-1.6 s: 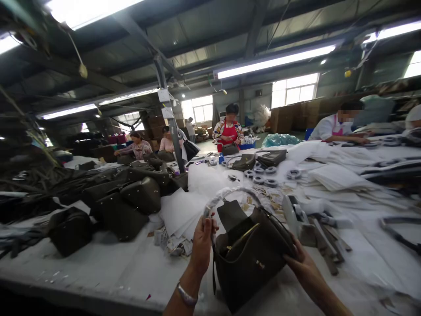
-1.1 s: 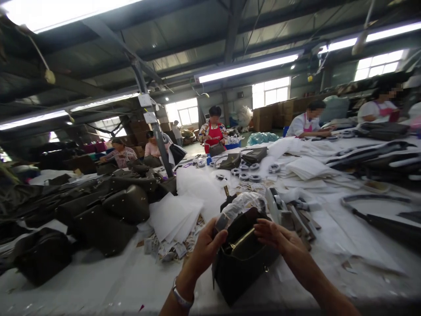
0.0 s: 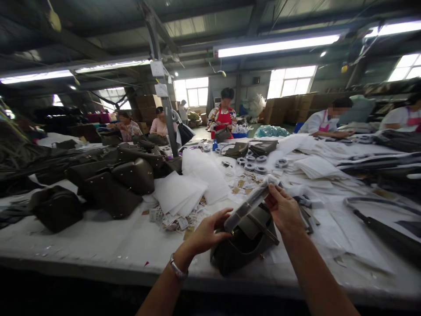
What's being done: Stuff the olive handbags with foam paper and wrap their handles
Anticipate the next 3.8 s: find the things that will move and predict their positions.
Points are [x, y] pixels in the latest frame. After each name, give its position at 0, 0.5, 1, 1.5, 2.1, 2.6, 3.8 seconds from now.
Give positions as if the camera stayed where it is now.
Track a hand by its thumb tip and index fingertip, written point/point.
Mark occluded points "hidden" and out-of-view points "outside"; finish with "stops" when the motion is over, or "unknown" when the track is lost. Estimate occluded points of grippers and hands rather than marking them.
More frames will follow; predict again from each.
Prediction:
left hand: [233, 239]/[233, 210] [230, 235]/[231, 209] [234, 227]/[234, 208] [228, 219]/[229, 207] [213, 216]/[220, 212] [234, 219]/[238, 216] [207, 217]/[202, 212]
right hand: [269, 185]/[271, 184] [270, 181]/[273, 181] [273, 180]/[267, 183] [257, 192]/[257, 191] [256, 192]/[257, 190] [249, 206]/[245, 200] [280, 240]/[274, 228]

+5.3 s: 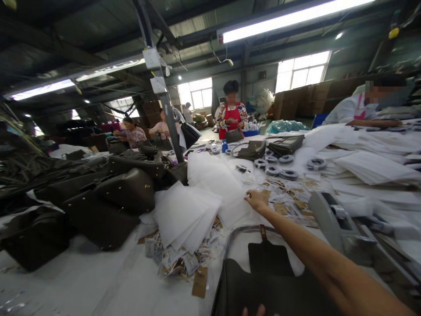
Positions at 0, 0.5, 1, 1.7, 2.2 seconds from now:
white foam paper sheet: [237, 206] [287, 237] outside outside outside
right hand: [245, 197]/[248, 195] [298, 256]/[288, 255] outside outside outside/[283, 304]

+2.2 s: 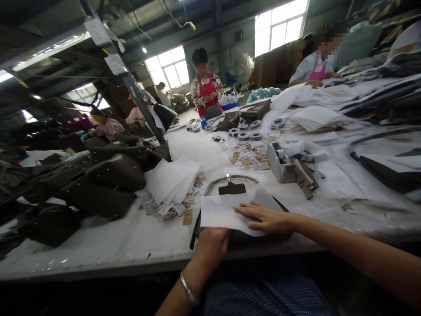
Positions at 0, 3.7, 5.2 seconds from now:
left hand: [228, 233]/[232, 235] [243, 248]/[242, 230] [242, 248]/[245, 248]
right hand: [248, 225]/[234, 209] [248, 232]/[234, 215] [246, 244]/[230, 227]

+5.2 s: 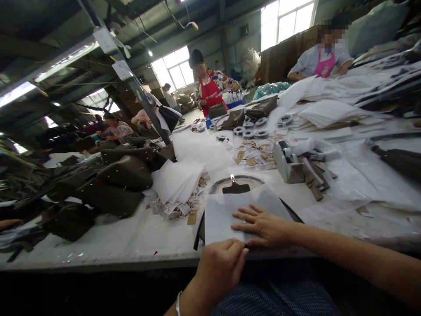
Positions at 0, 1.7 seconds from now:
left hand: [245, 250]/[248, 250] [243, 233]/[245, 216]
right hand: [250, 247]/[233, 228] [252, 226]/[242, 226]

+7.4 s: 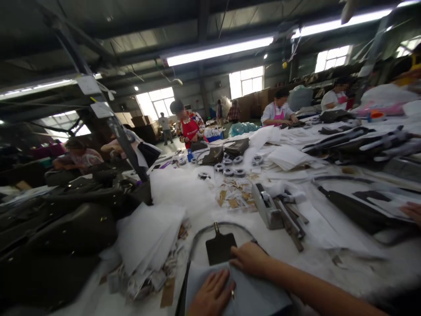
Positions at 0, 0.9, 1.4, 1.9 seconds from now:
olive handbag with wrapped handle: [232, 285] [229, 300] stops
white foam paper sheet: [234, 290] [231, 298] stops
left hand: outside/[237, 286] outside/[234, 288] outside/[229, 300] outside
right hand: [233, 264]/[236, 259] [223, 274]/[216, 272] [237, 298]/[225, 300] unknown

